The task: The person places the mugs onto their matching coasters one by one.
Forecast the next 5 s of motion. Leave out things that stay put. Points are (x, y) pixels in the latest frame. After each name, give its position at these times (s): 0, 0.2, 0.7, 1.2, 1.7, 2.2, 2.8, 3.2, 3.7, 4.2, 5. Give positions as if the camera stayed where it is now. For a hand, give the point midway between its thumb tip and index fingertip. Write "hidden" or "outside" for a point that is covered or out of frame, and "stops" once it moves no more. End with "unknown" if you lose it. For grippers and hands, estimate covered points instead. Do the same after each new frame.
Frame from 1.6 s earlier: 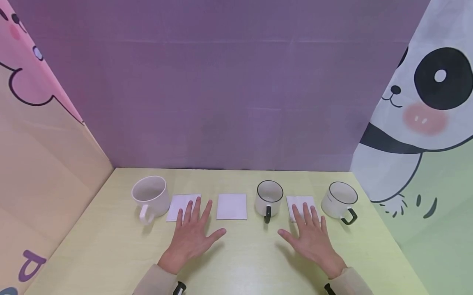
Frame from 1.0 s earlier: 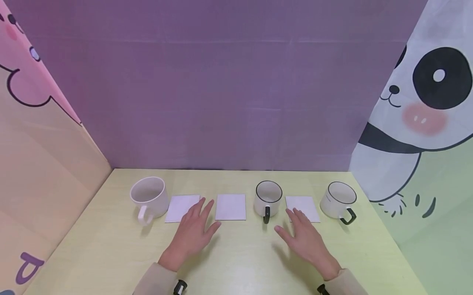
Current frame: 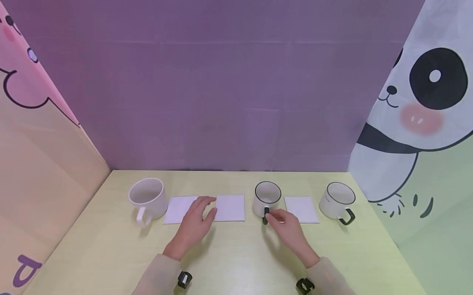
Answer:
white mug with black rim and handle: (267, 201) (267, 201) (267, 201) (267, 200) (267, 200) (267, 200) (267, 199) (267, 198) (267, 195) (264, 189) (252, 189)
right hand: (259, 213) (257, 213) (254, 212) (254, 213) (254, 213) (254, 213) (255, 212) (255, 209) (257, 204) (253, 203) (241, 202)

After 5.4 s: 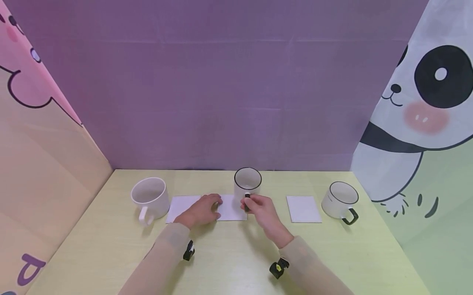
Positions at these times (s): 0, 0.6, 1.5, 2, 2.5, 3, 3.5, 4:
white mug with black rim and handle: (248, 187) (238, 189) (233, 195) stops
right hand: (236, 199) (228, 199) (222, 205) (221, 208) (226, 212) (249, 211) (271, 205) (294, 202)

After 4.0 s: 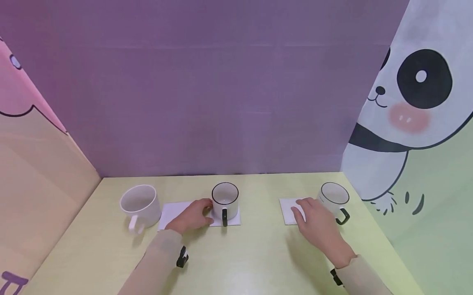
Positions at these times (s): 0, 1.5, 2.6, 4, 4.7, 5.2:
left hand: (208, 211) (208, 211) (201, 186) (273, 193) (278, 201) (276, 209)
right hand: (287, 205) (331, 210) stops

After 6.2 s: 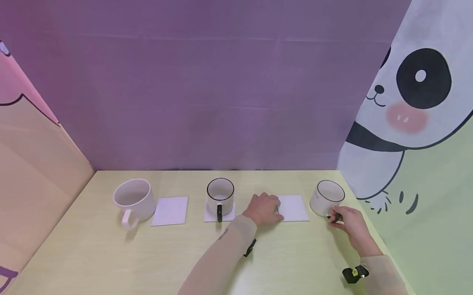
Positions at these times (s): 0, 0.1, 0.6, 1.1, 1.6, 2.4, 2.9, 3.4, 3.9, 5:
white mug with black rim and handle: (327, 199) (327, 198) (325, 194) (323, 191) (312, 192) (297, 193) stops
left hand: (273, 211) (273, 210) (273, 210) (273, 209) (273, 209) (273, 210) (273, 209) (271, 209) (266, 216) (197, 207)
right hand: (322, 209) (322, 208) (320, 201) (318, 201) (308, 200) (294, 201) (291, 205) stops

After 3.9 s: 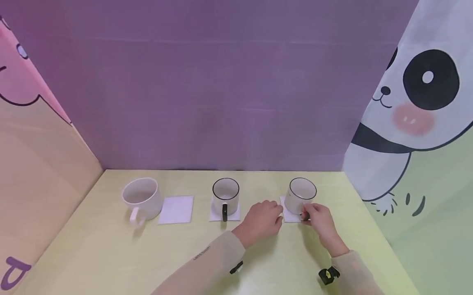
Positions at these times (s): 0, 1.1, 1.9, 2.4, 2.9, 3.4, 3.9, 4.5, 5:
left hand: (271, 216) (203, 206) (134, 198) (136, 211) stops
right hand: (296, 207) (296, 207) (296, 207) (295, 207) (296, 207) (300, 203) (281, 201) (241, 198) (212, 194)

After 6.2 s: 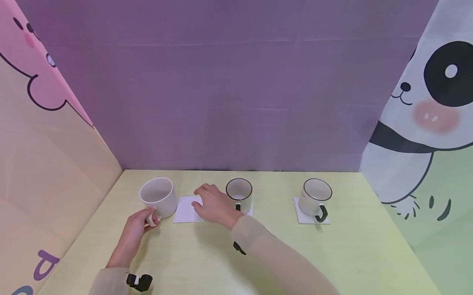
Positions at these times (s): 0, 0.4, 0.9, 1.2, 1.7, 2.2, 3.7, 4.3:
large plain white mug: (159, 198) (158, 199) (159, 199) (159, 199) (159, 198) (157, 193) (185, 196) (185, 196)
left hand: (152, 210) (152, 210) (152, 210) (152, 210) (152, 207) (152, 204) (178, 208) (179, 209)
right hand: (190, 196) (191, 201) (197, 213) (196, 215) (197, 214) (196, 209) (195, 209) (199, 219)

